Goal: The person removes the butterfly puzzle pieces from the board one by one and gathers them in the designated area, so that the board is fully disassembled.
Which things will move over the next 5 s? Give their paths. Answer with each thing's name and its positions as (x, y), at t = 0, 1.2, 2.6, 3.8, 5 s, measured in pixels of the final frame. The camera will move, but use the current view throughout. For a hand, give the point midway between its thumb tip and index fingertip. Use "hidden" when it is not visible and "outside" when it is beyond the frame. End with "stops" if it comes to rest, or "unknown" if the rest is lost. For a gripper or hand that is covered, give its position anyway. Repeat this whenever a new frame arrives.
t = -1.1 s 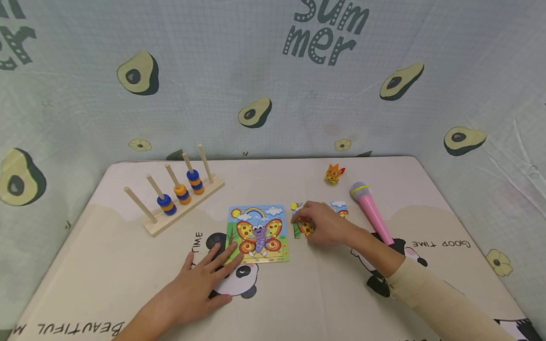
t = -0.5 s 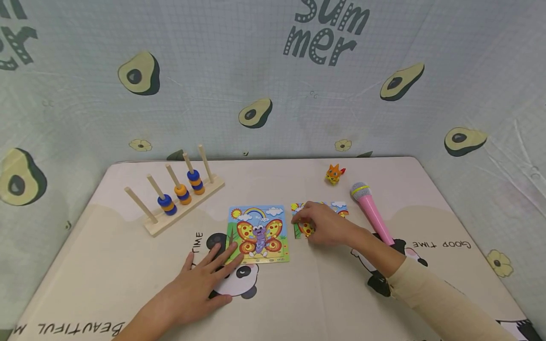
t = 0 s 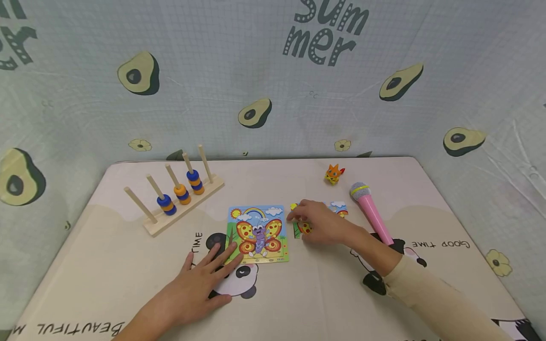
puzzle piece with purple butterfly face: (258, 231) (259, 229) (259, 229) (270, 227) (291, 228)
right hand: (292, 229) (251, 232) (250, 235) (265, 232) (284, 230)

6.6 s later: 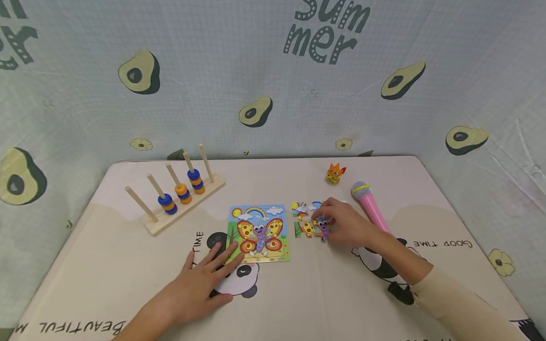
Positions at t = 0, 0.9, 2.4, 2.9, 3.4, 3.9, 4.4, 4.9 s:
right hand: (317, 228) (323, 228) (291, 227) (274, 230) (268, 232) (268, 232) (267, 235) (266, 237)

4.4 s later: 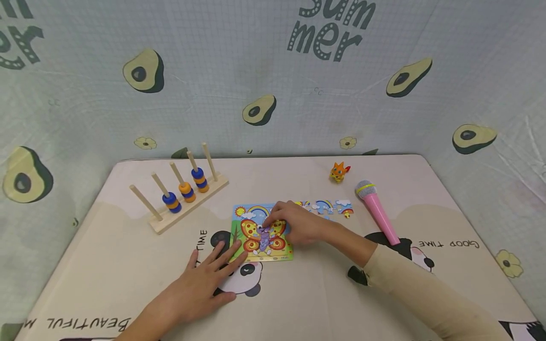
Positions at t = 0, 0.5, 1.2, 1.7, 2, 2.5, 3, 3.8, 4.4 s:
puzzle piece with yellow spotted wing: (279, 227) (278, 225) (278, 226) (278, 227) (278, 227) (278, 224) (284, 224) (309, 224) (333, 223)
right hand: (270, 234) (269, 235) (269, 236) (269, 236) (269, 236) (271, 235) (279, 230) (304, 229) (329, 227)

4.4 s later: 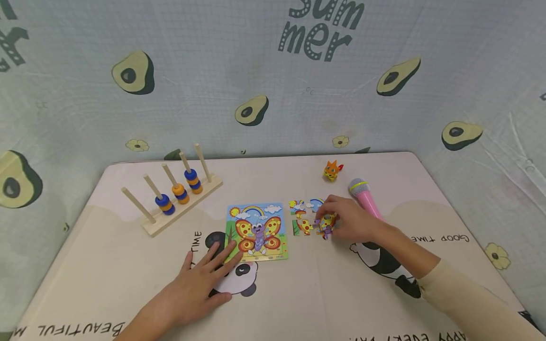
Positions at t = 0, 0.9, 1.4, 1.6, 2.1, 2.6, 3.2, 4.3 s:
puzzle piece with yellow spotted wing: (327, 221) (344, 223) stops
right hand: (323, 225) (338, 228) (339, 228) (339, 228) (339, 228) (330, 225) (292, 226) (237, 244)

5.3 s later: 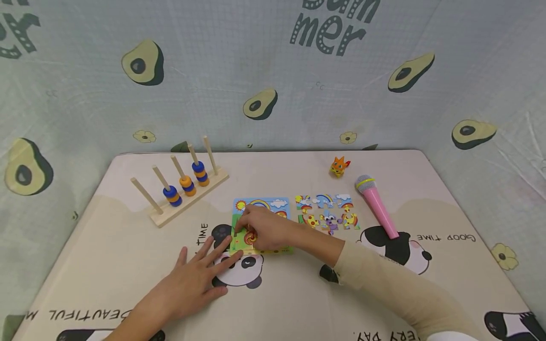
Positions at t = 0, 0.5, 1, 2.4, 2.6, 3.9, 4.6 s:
green corner puzzle piece with orange wing: (244, 241) (244, 240) (247, 239) (288, 238) (294, 238) (310, 246) (311, 246)
right hand: (242, 239) (241, 244) (243, 244) (286, 239) (290, 239) (307, 247) (307, 247)

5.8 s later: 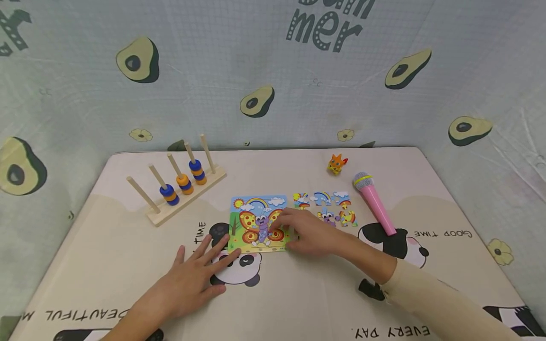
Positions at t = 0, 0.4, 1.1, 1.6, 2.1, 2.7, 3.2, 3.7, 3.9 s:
puzzle piece with purple butterfly tail: (262, 242) (262, 242) (262, 240) (261, 234) (262, 235) (262, 236) (262, 235) (270, 236) (276, 236)
right hand: (276, 238) (261, 239) (255, 239) (256, 241) (256, 243) (256, 243) (255, 244) (262, 241) (269, 239)

